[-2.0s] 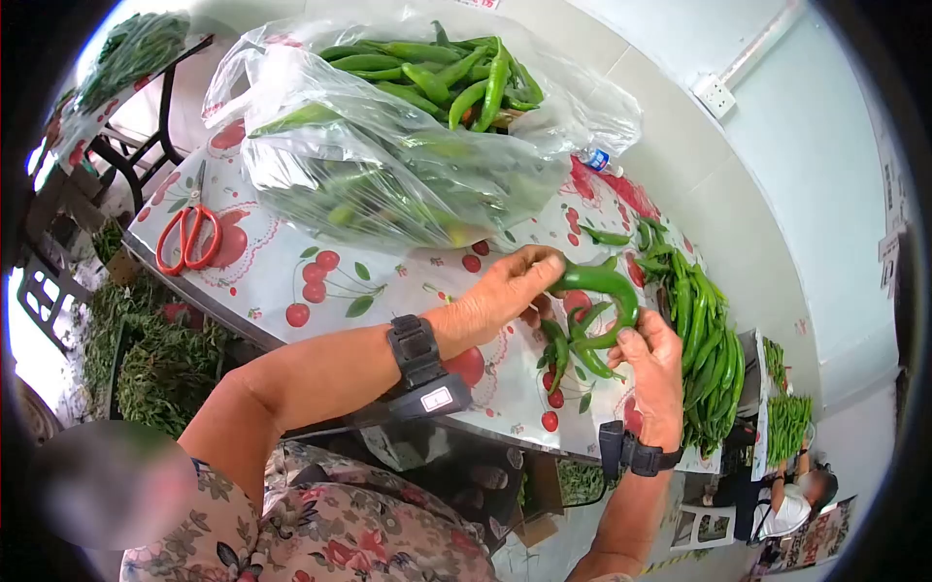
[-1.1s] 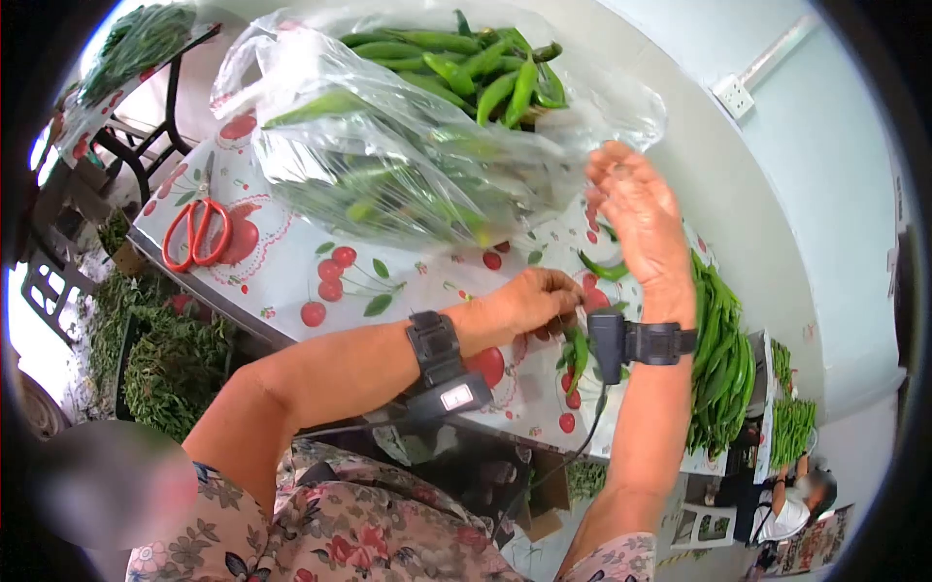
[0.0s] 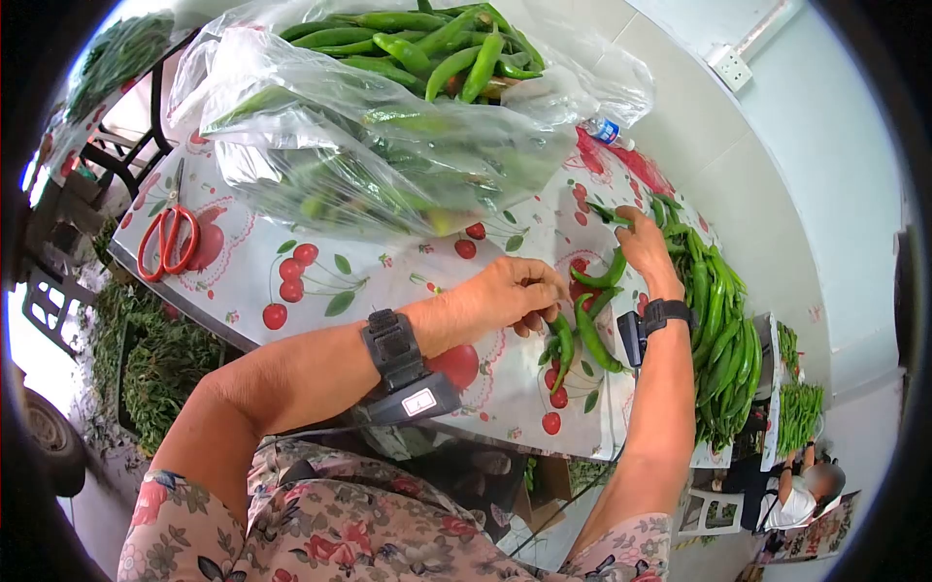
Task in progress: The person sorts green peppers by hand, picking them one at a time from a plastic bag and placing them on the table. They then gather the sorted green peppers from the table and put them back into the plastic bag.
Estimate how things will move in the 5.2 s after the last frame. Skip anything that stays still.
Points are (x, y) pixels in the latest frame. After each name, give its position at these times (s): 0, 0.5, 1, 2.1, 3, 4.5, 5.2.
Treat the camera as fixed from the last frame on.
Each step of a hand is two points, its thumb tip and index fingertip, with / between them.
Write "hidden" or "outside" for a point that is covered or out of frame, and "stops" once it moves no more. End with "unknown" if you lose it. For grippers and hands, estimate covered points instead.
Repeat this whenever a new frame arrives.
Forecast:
curved glossy green pepper: (603, 276) (603, 276) (602, 280) (641, 290) (601, 275) (517, 39) (523, 59)
small slim green pepper: (610, 217) (618, 232) (625, 268) (646, 316) (646, 294) (483, 52) hidden
left hand: (554, 293)/(564, 298) (557, 299)/(566, 306) (557, 300)/(566, 307) (574, 300)/(566, 248) (545, 292)/(556, 266) (546, 293)/(548, 284) (549, 288)/(554, 283)
right hand: (623, 231)/(623, 211) (620, 245)/(617, 225) (622, 271)/(615, 258) (693, 276)/(688, 276) (636, 298)/(648, 244) (538, 69)/(547, 46) (616, 210)/(608, 195)

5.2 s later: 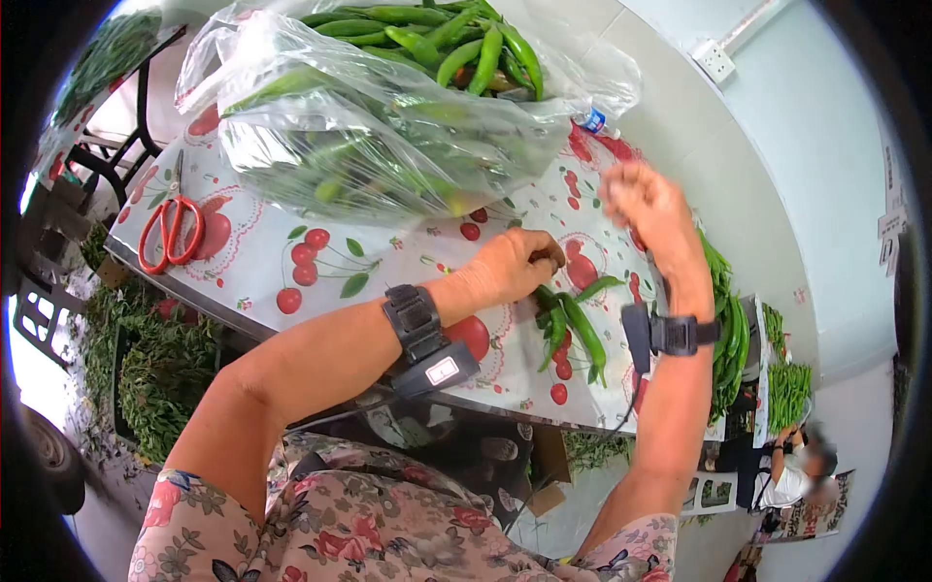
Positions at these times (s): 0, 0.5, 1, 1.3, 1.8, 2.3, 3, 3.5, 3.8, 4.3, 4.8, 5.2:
medium tapered green pepper: (585, 333) (581, 322) (592, 277) (585, 266) (576, 224) (584, 235) (582, 280) (556, 59) (429, 11) (416, 19) stops
small dark green pepper: (597, 287) (597, 287) (597, 287) (597, 287) (592, 278) (584, 265) (598, 304) (590, 78) (453, 19) hidden hidden hidden
crescent-shaped green pepper: (556, 324) (556, 324) (556, 324) (556, 324) (556, 324) (556, 324) (556, 324) (556, 324) (556, 324) (545, 335) (571, 286) (616, 177)
left hand: (552, 265)/(555, 261) (551, 271)/(554, 267) (565, 255)/(564, 266) (559, 263)/(555, 279) (547, 247)/(549, 237) (552, 248)/(557, 246) (567, 296)/(578, 286) (517, 69)/(537, 32) outside (564, 239)/(574, 226) (538, 259)/(545, 253) (530, 281)/(537, 271)
right hand: (612, 192)/(604, 179) (596, 352)/(606, 338) (612, 302)/(618, 284) (622, 261)/(616, 240) (614, 300)/(612, 286) (594, 277)/(599, 258) (606, 317)/(618, 298) (638, 328)/(642, 321) (609, 343)/(611, 320) (568, 350)/(581, 340) (601, 311)/(608, 298) (658, 234)/(665, 228)

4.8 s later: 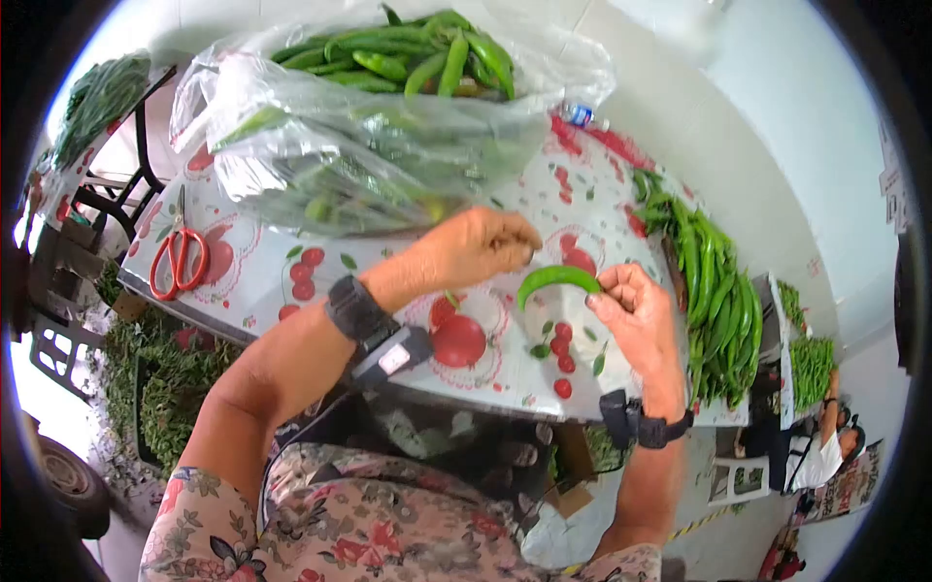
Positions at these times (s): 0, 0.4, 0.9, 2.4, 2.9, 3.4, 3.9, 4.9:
crescent-shaped green pepper: (556, 276) (574, 156) hidden hidden hidden hidden hidden hidden
long light green pepper: hidden hidden hidden (653, 270) (634, 298) stops
handful of green peppers: hidden hidden hidden (742, 315) (744, 307) (738, 304) (676, 276) (650, 268)
left hand: (522, 253)/(531, 247) (518, 277)/(526, 267) (515, 289)/(525, 275) (514, 291)/(525, 281) stops
right hand: (594, 300)/(600, 285) (634, 211)/(642, 204) (495, 124)/(483, 109) (645, 298)/(647, 274) (742, 328)/(768, 319) (731, 325)/(748, 321) (698, 314)/(710, 299) (662, 304)/(665, 287)

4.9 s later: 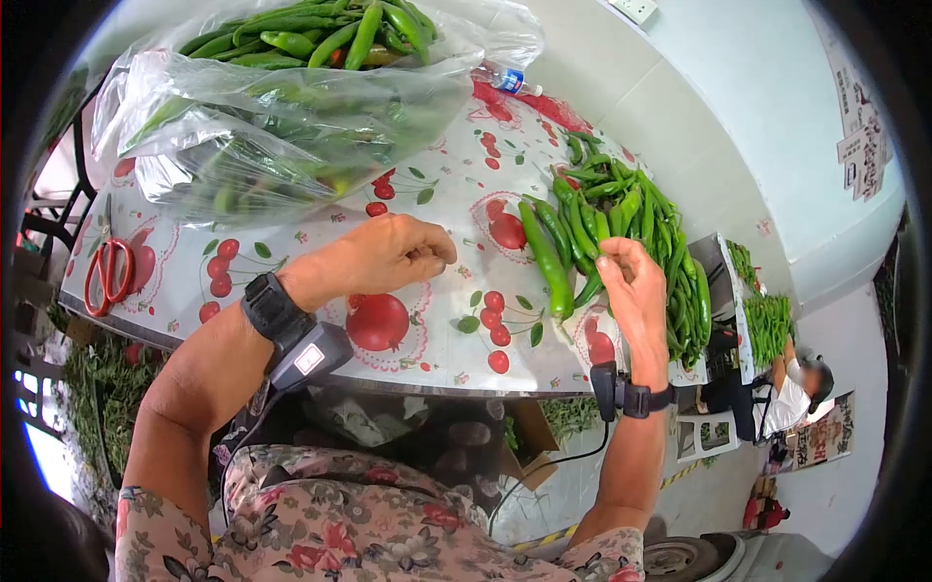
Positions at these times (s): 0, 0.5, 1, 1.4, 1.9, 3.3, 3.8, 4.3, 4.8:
long light green pepper: (548, 262) (537, 251) (511, 109) (462, 27) (404, 19) stops
right hand: (600, 265)/(603, 248) (557, 301)/(567, 267) (596, 171)/(584, 154) (518, 66)/(538, 52) (423, 37)/(439, 20) (467, 171)/(464, 143) (607, 331)/(619, 309) (637, 348)/(647, 336) (628, 350)/(635, 341)

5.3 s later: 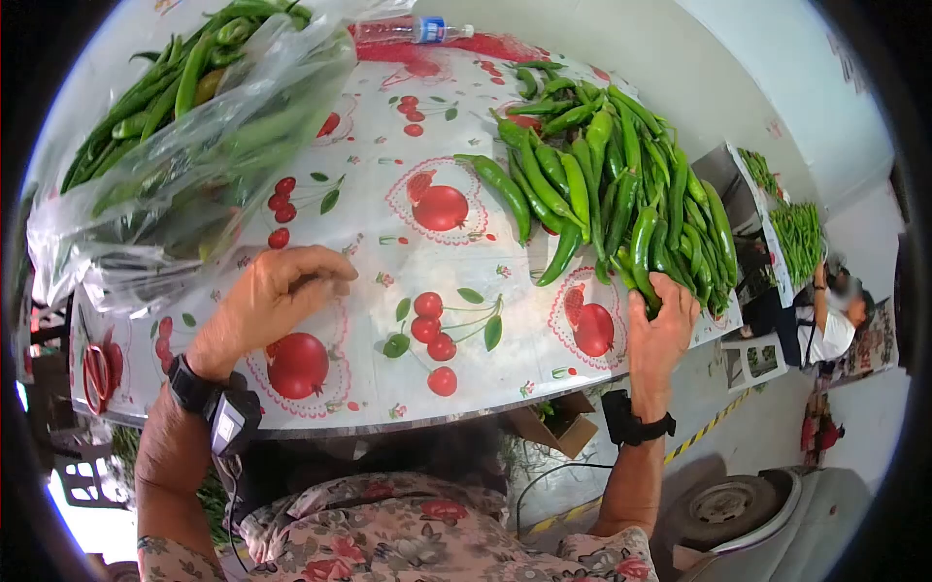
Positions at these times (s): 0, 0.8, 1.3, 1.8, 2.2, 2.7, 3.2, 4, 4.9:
long red-tipped green pepper: (642, 250) (644, 258) (646, 262) (630, 249) (657, 255) (688, 233) (486, 238) (485, 221) (114, 117)
short plump green pepper: hidden (663, 254) (664, 257) (650, 243) (679, 249) (718, 234) (506, 207) (513, 181) (165, 67)
long thin green pepper: hidden hidden hidden hidden hidden (645, 199) (438, 301) (406, 296) (406, 296)
wavy light green pepper: hidden hidden hidden hidden (641, 291) (660, 292) (496, 288) (495, 273) (495, 273)
left hand: (329, 285)/(344, 273) (327, 299)/(346, 284) (331, 300)/(349, 282) (327, 302)/(348, 285) (331, 305)/(348, 285) stops
right hand: (639, 301)/(658, 279) (645, 301)/(682, 265) (636, 301)/(675, 259) (635, 290)/(652, 259) (648, 291)/(662, 266) (669, 281)/(688, 250) (502, 281)/(513, 235) (552, 230)/(549, 192) (116, 114)/(135, 89)

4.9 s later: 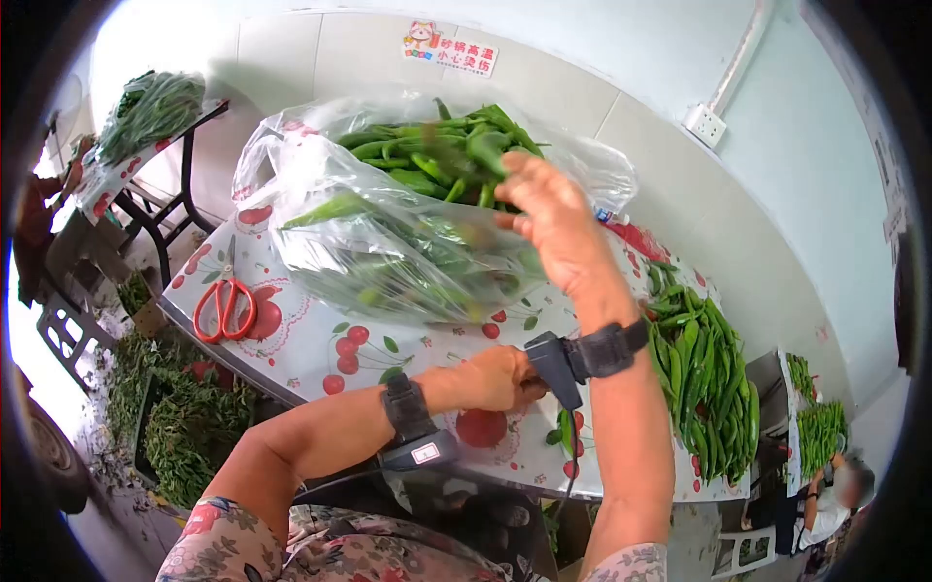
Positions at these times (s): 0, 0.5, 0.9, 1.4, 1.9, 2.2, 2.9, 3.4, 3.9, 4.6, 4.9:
long red-tipped green pepper: (454, 157) (452, 183) stops
wavy light green pepper: (616, 414) (616, 414) (616, 414) (616, 414) (616, 414) (599, 404) (608, 378) (590, 382) (580, 397) (566, 388) (570, 392)
smooth pointed green pepper: (621, 362) (621, 362) (621, 362) (621, 362) (621, 362) (621, 362) (599, 352) (621, 363) (590, 382) (579, 372) (578, 379)
left hand: (541, 398)/(548, 390) (539, 399)/(540, 389) (538, 395)/(549, 388) (540, 394)/(548, 386) (538, 395)/(546, 386) (539, 395)/(547, 387) (539, 396)/(547, 388) (538, 395)/(547, 387) (542, 391)/(550, 386) (541, 396)/(565, 363) (546, 393)/(572, 365)
right hand: (508, 184)/(502, 167) (528, 213)/(522, 202) (619, 304)/(607, 292) (640, 424)/(643, 403) (623, 420)/(626, 407) (602, 426)/(616, 407) (626, 406)/(633, 382) (626, 400)/(625, 383) (603, 415)/(607, 383) (606, 405)/(603, 375) (606, 420)/(608, 386)

